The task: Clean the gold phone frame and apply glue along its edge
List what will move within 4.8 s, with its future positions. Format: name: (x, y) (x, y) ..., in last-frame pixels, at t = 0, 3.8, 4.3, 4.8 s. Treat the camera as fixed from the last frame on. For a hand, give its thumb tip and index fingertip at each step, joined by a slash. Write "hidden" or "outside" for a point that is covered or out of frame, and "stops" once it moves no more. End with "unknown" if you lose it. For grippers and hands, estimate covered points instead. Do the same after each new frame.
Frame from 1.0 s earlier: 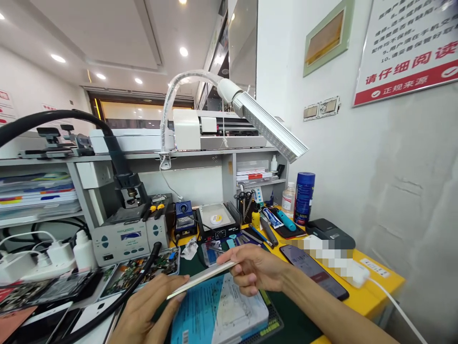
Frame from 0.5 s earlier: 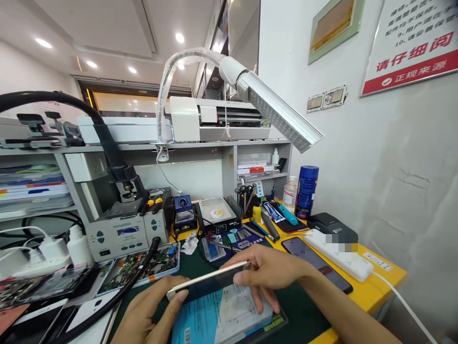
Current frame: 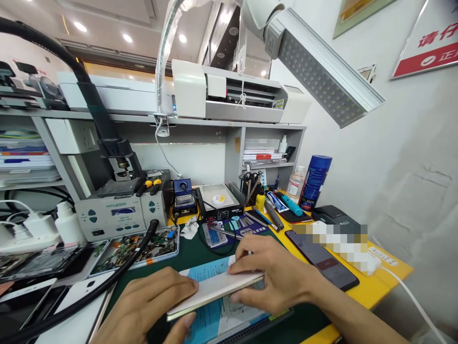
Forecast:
perforated metal tweezers: hidden (230, 233) (252, 195) (262, 197)
right hand: (235, 302)/(228, 278) (240, 241)/(238, 239) (257, 202)/(253, 209) (261, 213)/(267, 217)

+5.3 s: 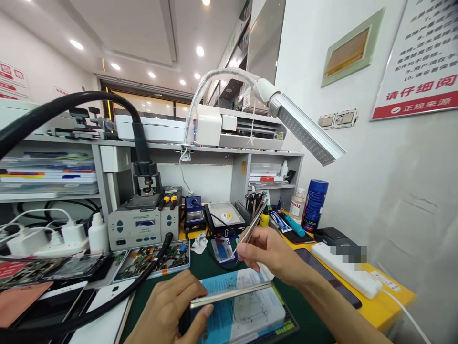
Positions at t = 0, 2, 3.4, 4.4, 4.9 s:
white phone with gold frame: (230, 294) (206, 300) (221, 298) (230, 295) (236, 289)
perforated metal tweezers: (252, 228) (231, 312) (253, 269) (271, 234) (277, 253)
left hand: (206, 301)/(207, 306) (205, 300)/(207, 310) (211, 307)/(218, 298) (212, 308)/(219, 290) unknown
right hand: (236, 249)/(239, 255) (218, 299)/(208, 299) (227, 284)/(228, 301) (258, 247)/(257, 263) (261, 269)/(263, 281)

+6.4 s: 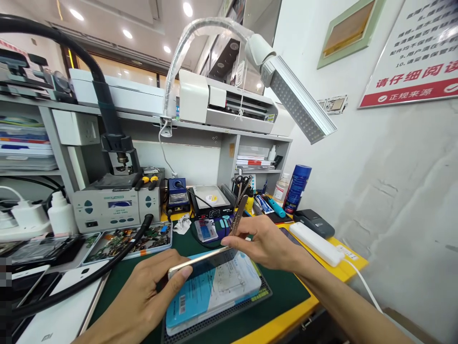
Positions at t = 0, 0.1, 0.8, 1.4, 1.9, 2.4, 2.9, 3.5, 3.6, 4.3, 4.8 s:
white phone with gold frame: (203, 262) (204, 261) (208, 262) (212, 277) (205, 258) (193, 255) (173, 241) (175, 242) (176, 243) stops
perforated metal tweezers: (238, 218) (239, 218) (247, 199) (243, 217) hidden hidden hidden hidden hidden hidden hidden
left hand: (191, 269)/(186, 287) (191, 268)/(186, 288) (191, 273)/(187, 290) (194, 294)/(204, 282) (193, 257)/(183, 280) (191, 278)/(173, 277) (171, 256)/(171, 227) (167, 256)/(175, 224) (169, 256)/(177, 224) (171, 261)/(176, 227) (176, 261)/(178, 228)
right hand: (222, 242)/(237, 250) (222, 242)/(238, 250) (240, 211)/(249, 221) (241, 238)/(240, 229) (233, 254)/(227, 246) (212, 239)/(203, 243) (194, 241)/(195, 244) (191, 242)/(194, 248) (191, 244)/(197, 247) (194, 246)/(199, 247) (197, 245)/(200, 245)

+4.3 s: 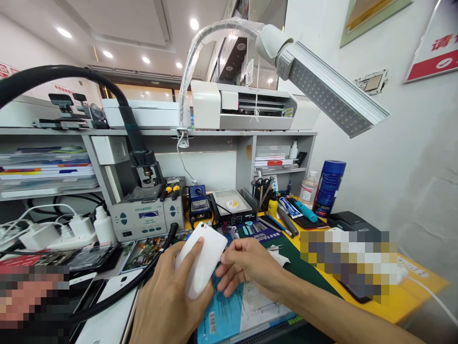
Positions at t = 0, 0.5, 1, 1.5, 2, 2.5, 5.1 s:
white phone with gold frame: (201, 258) (202, 258) (204, 259) (202, 259) (197, 257) (188, 289) (218, 307)
small SIM card tray: hidden (222, 260) (225, 260) (223, 259) (221, 255) hidden (230, 296)
left hand: (197, 274)/(200, 239) (202, 274)/(201, 240) (202, 276)/(203, 242) (200, 272)/(199, 239) (199, 269)/(195, 238) (205, 262)/(218, 265) unknown
right hand: (218, 260)/(224, 261) (221, 259)/(225, 258) (223, 260)/(226, 258) (220, 256)/(224, 259) (223, 256)/(230, 253) (249, 224)/(244, 226) (236, 299)/(232, 305)

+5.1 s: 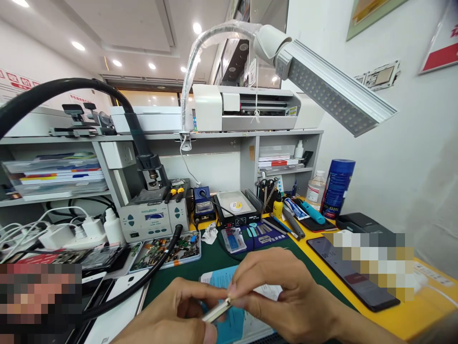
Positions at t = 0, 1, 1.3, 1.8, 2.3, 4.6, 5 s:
white phone with gold frame: (216, 312) (217, 313) (219, 311) (217, 299) (220, 299) hidden (214, 257)
right hand: (235, 304)/(230, 310) (237, 309)/(232, 319) (232, 308)/(220, 280) (224, 292)/(218, 282) (225, 291)/(224, 279) (267, 253)/(265, 246) (276, 245)/(275, 240)

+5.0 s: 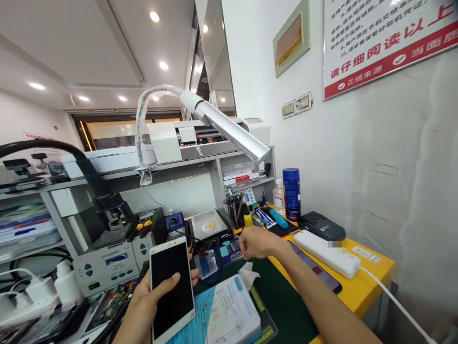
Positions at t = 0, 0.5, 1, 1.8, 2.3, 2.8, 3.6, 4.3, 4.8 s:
white phone with gold frame: (172, 289) (162, 299) (161, 298) (161, 299) (156, 307) (135, 315) (131, 317) (146, 307) (147, 314)
perforated metal tweezers: hidden hidden (220, 225) (213, 258) (143, 228) (137, 251) (129, 265) (125, 247) (119, 239)
left hand: (187, 269)/(181, 255) (176, 269)/(183, 265) (172, 278)/(185, 262) (170, 290)/(185, 266) (166, 300)/(183, 276) (159, 292)/(175, 310) (157, 292)/(186, 294) (162, 284)/(169, 297) (162, 276)/(170, 290)
right hand: (241, 259)/(242, 254) (245, 257)/(249, 256) (210, 231)/(219, 231) (190, 259)/(184, 266) (116, 236)/(133, 264) (106, 275)/(125, 293) (95, 298)/(118, 309) (95, 287)/(124, 291) (114, 268)/(122, 284)

